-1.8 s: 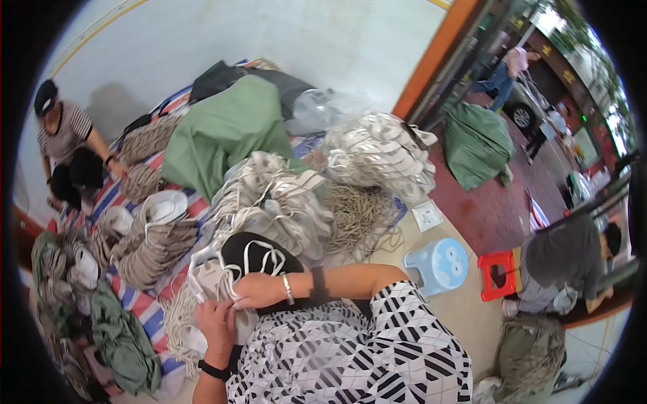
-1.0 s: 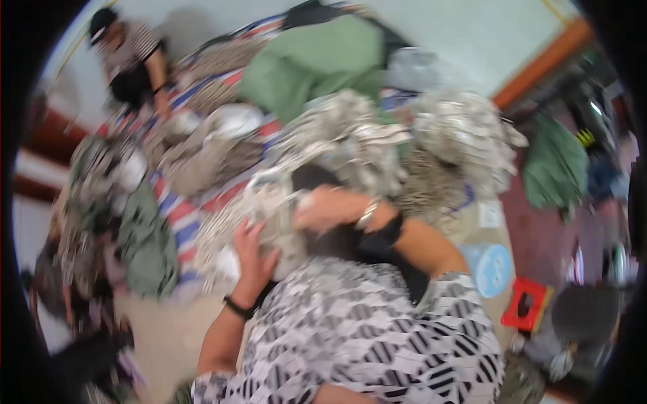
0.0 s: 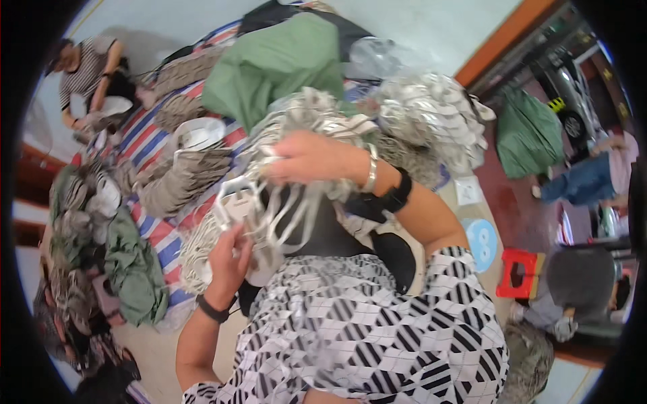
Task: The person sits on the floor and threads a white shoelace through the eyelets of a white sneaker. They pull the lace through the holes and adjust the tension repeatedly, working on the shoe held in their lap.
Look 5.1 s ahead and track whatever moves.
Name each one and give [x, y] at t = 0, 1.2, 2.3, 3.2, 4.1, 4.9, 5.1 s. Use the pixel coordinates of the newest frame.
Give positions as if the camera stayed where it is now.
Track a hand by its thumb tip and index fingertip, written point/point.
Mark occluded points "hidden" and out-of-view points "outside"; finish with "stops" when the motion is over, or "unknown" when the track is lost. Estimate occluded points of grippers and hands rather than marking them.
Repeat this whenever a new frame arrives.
tied bundle of tan shoe uppers: [184, 172] [187, 170] [251, 52] [370, 109] stops
left hand: [249, 242]/[243, 221] [208, 174]/[204, 167] outside [139, 259]/[130, 250] [265, 241]/[263, 237] [260, 242]/[255, 242] [260, 242]/[256, 242]
right hand: [269, 174]/[284, 180] [287, 214]/[294, 217] [284, 219]/[298, 219] [293, 196]/[296, 207] [278, 235]/[287, 238] [270, 243]/[271, 240] [273, 235]/[278, 227]

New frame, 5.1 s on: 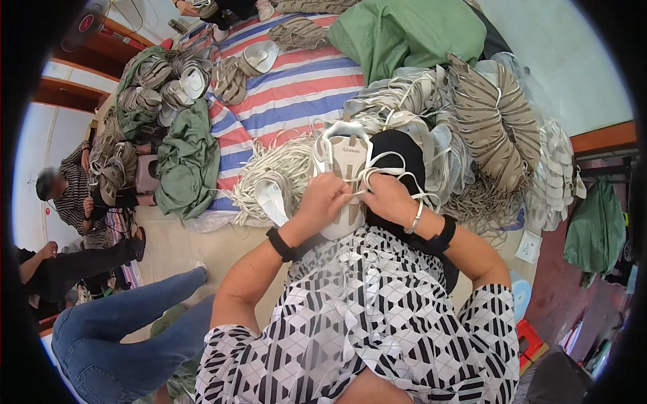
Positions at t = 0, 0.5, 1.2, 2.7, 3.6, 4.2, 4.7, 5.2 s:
white and beige sneaker upper: [343, 180] [343, 180] [342, 176] [347, 180] [334, 180] [334, 180] [332, 180] [304, 177]
white shoelace: [369, 177] [366, 178] [366, 178] [381, 165] [349, 186] [411, 193] [402, 202] [402, 202]
left hand: [349, 197]/[345, 195] [349, 196]/[344, 195] [341, 195]/[337, 193] [333, 188]/[329, 174] [166, 160]/[165, 159] [187, 149]/[191, 145] [324, 149]/[320, 155] [298, 160]/[291, 158]
right hand: [363, 196]/[370, 190] [361, 194]/[365, 196] [413, 162]/[415, 173] [506, 71]/[500, 79] [506, 171]/[501, 183] [493, 228]/[492, 232] [505, 220]/[504, 221] [560, 197]/[575, 204]

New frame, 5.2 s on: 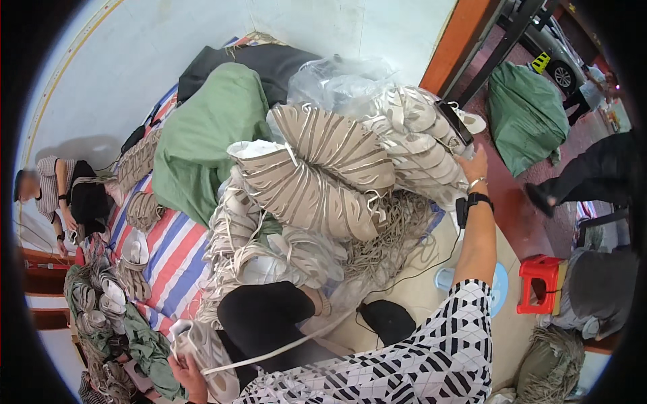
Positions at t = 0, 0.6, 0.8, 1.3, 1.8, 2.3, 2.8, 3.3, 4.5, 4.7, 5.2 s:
white and beige sneaker upper: [205, 359] [203, 358] [202, 361] [202, 359] [206, 363] [206, 358] [205, 360] [211, 362] [240, 327] [242, 328] [247, 327]
white shoelace: [263, 358] [263, 358] [263, 358] [263, 358] [263, 358] [263, 358] [263, 358] [263, 358] [259, 341] [268, 334] [211, 379]
dark smartphone: [455, 122] [455, 121] [455, 124] [459, 124] [458, 122] [472, 162] [357, 275] [354, 266] [357, 270] stops
left hand: [189, 356]/[184, 358] [187, 353]/[182, 353] [185, 355]/[182, 357] [185, 355]/[181, 355] [188, 358]/[186, 361] [189, 353]/[187, 354] [189, 360]/[186, 360] [194, 364]/[191, 366] [204, 360]/[200, 358] [197, 359]/[203, 358] outside
right hand: [456, 157]/[480, 143] [452, 147]/[471, 133] [448, 148]/[461, 142] [452, 139]/[463, 140] [448, 132]/[460, 131] [475, 165]/[470, 163] [362, 277]/[358, 278] [352, 275]/[354, 278] [414, 237]/[412, 224] [484, 211]/[480, 196] [386, 205]/[385, 193]

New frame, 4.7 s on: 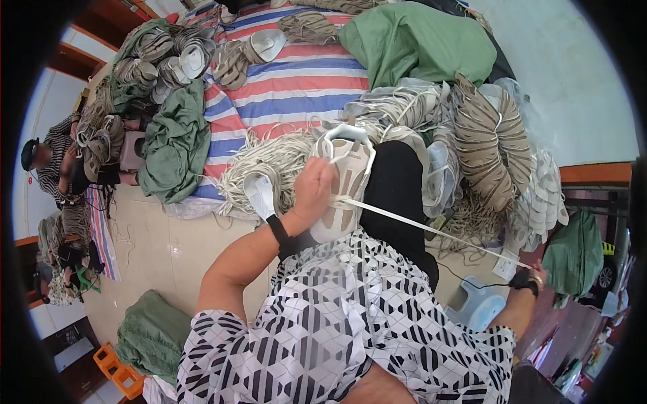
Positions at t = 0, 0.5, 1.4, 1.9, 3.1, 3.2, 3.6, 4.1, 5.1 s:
white shoelace: [369, 207] [342, 196] [363, 200] [347, 199] [350, 198] [361, 200] [354, 197] [355, 196] [347, 195]
left hand: [331, 167]/[330, 172] [135, 178]/[134, 176] [352, 185]/[351, 186] [322, 178]/[327, 177] [329, 189]/[325, 194] [328, 189]/[322, 190] [326, 185]/[334, 177] [352, 154]/[345, 162] [351, 157]/[349, 160]
right hand: [533, 273]/[537, 263] [525, 205]/[523, 199] [377, 195]/[381, 196] [371, 197]/[376, 199] [373, 197]/[368, 194] [369, 194]/[368, 193] [363, 193]/[364, 191] stops

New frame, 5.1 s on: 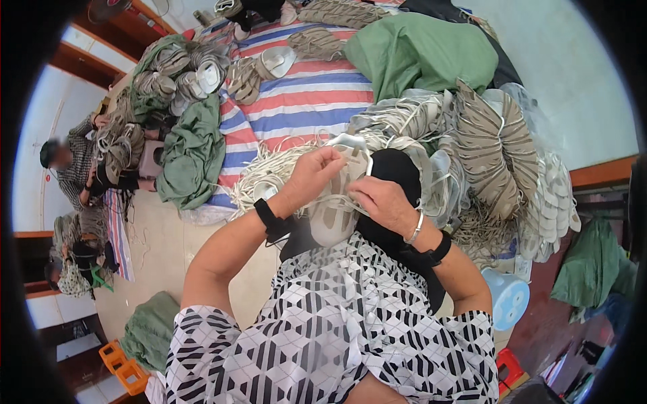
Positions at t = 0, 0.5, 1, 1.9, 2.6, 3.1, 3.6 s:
white shoelace: [339, 200] [340, 197] [350, 197] [341, 199] [352, 196] stops
left hand: [342, 163]/[341, 167] [176, 150]/[176, 149] [238, 135]/[253, 121] [190, 175]/[195, 171] [321, 207]/[339, 201] [331, 192]/[331, 186] [330, 192]/[336, 184]
right hand: [355, 199]/[356, 194] [523, 202]/[520, 196] [398, 192]/[395, 197] [352, 217]/[353, 209] [384, 201]/[376, 200] [375, 236]/[370, 233] [379, 218]/[371, 215]

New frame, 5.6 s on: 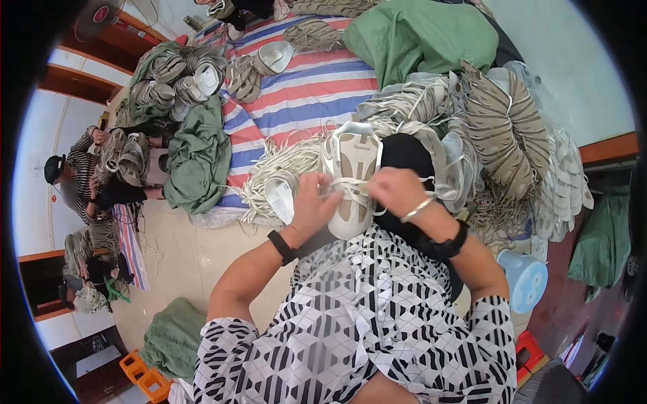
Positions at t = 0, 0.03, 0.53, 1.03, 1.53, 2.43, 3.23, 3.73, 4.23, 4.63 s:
white shoelace: [352, 187] [349, 187] [351, 183] [351, 180] [355, 187] [350, 188] [360, 187] [365, 190] [368, 186] [373, 186]
left hand: [339, 194]/[328, 180] [339, 193]/[328, 180] [338, 176]/[337, 170] [233, 144]/[232, 143] [263, 176]/[265, 171] [324, 176]/[326, 172] [343, 175]/[340, 169] [343, 178]/[337, 168] [353, 135]/[358, 144] [363, 142]/[368, 146]
right hand: [380, 186]/[383, 180] [361, 197]/[368, 192] [361, 192]/[370, 193] [397, 172]/[393, 170] [445, 187]/[444, 191] [377, 182]/[381, 184] [386, 179]/[382, 175] [378, 175]/[382, 173] [377, 135]/[375, 141] [367, 153]/[361, 152]

